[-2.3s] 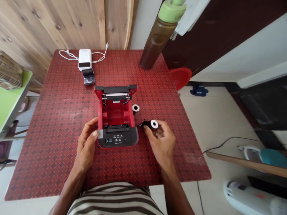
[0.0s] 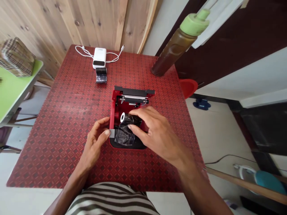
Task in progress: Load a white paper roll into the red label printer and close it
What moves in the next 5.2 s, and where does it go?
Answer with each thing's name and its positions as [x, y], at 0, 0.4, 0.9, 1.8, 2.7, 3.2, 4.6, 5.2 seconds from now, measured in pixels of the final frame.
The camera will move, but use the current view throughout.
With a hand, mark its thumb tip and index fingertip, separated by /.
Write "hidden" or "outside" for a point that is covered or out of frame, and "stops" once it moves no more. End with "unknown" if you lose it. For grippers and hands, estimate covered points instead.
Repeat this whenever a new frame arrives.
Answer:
black-wrapped white paper roll: [128, 119] [124, 115] [124, 115] [126, 118] [128, 124] hidden [129, 128] [126, 119]
left hand: [110, 128]/[111, 119] [110, 128]/[110, 120] [110, 127]/[111, 119] [109, 128]/[110, 120] [120, 99]/[116, 102] [119, 121]/[114, 107] [114, 129]/[112, 115] [113, 130]/[112, 114]
right hand: [131, 123]/[127, 119] [127, 117]/[123, 118] [128, 116]/[125, 121] [131, 124]/[131, 137] [144, 136]/[134, 131] [138, 136]/[133, 132] [138, 146]/[148, 131] [134, 120]/[125, 120]

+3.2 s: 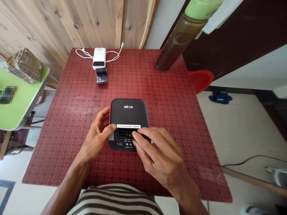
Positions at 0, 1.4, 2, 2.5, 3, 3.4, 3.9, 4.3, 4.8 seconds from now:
black-wrapped white paper roll: hidden [129, 129] [125, 121] [124, 119] [124, 117] [124, 117] [183, 106] [150, 111] [147, 116]
left hand: [118, 123]/[114, 108] [113, 131]/[112, 116] [112, 133]/[111, 116] [110, 132]/[111, 116] [111, 131]/[111, 116] [111, 131]/[111, 117] [109, 131]/[110, 117] stops
right hand: [138, 138]/[132, 134] [138, 148]/[148, 133] [134, 121]/[124, 121] [125, 118]/[121, 119] [126, 118]/[120, 114] [127, 116]/[121, 117] [171, 107]/[177, 102] [144, 111]/[147, 108] [144, 120]/[140, 111]

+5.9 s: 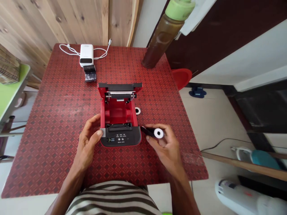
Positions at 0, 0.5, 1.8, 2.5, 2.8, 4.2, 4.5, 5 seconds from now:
black-wrapped white paper roll: [156, 133] [123, 122] [117, 116] [115, 116] [116, 116] [116, 116] [115, 116] hidden
left hand: [100, 129]/[101, 115] [102, 129]/[102, 116] [103, 128]/[103, 117] [103, 128]/[103, 117] [103, 128]/[102, 117] [98, 82]/[109, 93] [103, 88]/[109, 94] [107, 120]/[102, 99]
right hand: [147, 135]/[150, 128] [128, 125]/[121, 119] [120, 114]/[118, 118] [121, 122]/[122, 131] [121, 122]/[120, 129] [130, 121]/[122, 128] [126, 123]/[119, 126] [131, 134]/[124, 134]

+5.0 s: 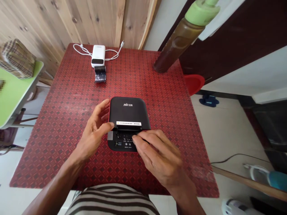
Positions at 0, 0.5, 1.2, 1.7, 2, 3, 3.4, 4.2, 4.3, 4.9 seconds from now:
black-wrapped white paper roll: hidden hidden hidden hidden [126, 120] [123, 118] [122, 117] [156, 141] [151, 139] [148, 135]
left hand: [115, 122]/[111, 101] [116, 124]/[111, 103] [112, 132]/[110, 113] [112, 133]/[111, 113] [112, 133]/[111, 114] [113, 133]/[110, 113] stops
right hand: [139, 139]/[132, 139] [138, 137]/[133, 138] [155, 149]/[152, 143] [154, 149]/[151, 144] [157, 147]/[153, 143] [129, 121]/[124, 121] [125, 116]/[123, 119] [154, 144]/[151, 135] [151, 143]/[145, 132] [159, 128]/[151, 122]

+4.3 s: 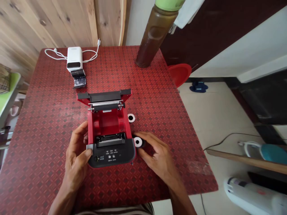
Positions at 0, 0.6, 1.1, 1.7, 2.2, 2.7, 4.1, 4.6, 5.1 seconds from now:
black-wrapped white paper roll: [131, 118] [131, 118] [138, 117] [107, 135] [108, 125] [109, 124] [107, 136] hidden hidden
left hand: [91, 144]/[88, 123] [92, 144]/[89, 122] [91, 146]/[88, 123] [91, 144]/[91, 124] [92, 146]/[91, 124] [93, 146]/[91, 124] [88, 114]/[86, 112] [95, 135]/[91, 116] [96, 135]/[92, 115]
right hand: [140, 146]/[132, 136] [147, 129]/[138, 124] [135, 121]/[134, 118] [115, 145]/[108, 136] [113, 127]/[107, 126] [115, 122]/[110, 123] [116, 149]/[107, 147] [116, 148]/[105, 145] [113, 146]/[106, 138]

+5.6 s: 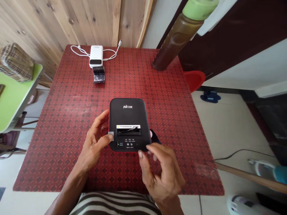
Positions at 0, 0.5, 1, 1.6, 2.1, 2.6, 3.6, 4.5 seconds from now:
black-wrapped white paper roll: hidden hidden [127, 119] [123, 117] [121, 117] [136, 121] [147, 113] [146, 110]
right hand: [143, 149]/[143, 146] [143, 146]/[146, 141] [143, 147]/[144, 141] [128, 117]/[123, 117] [124, 114]/[119, 110] [136, 121]/[134, 120] [143, 117]/[141, 111] [147, 136]/[142, 130]

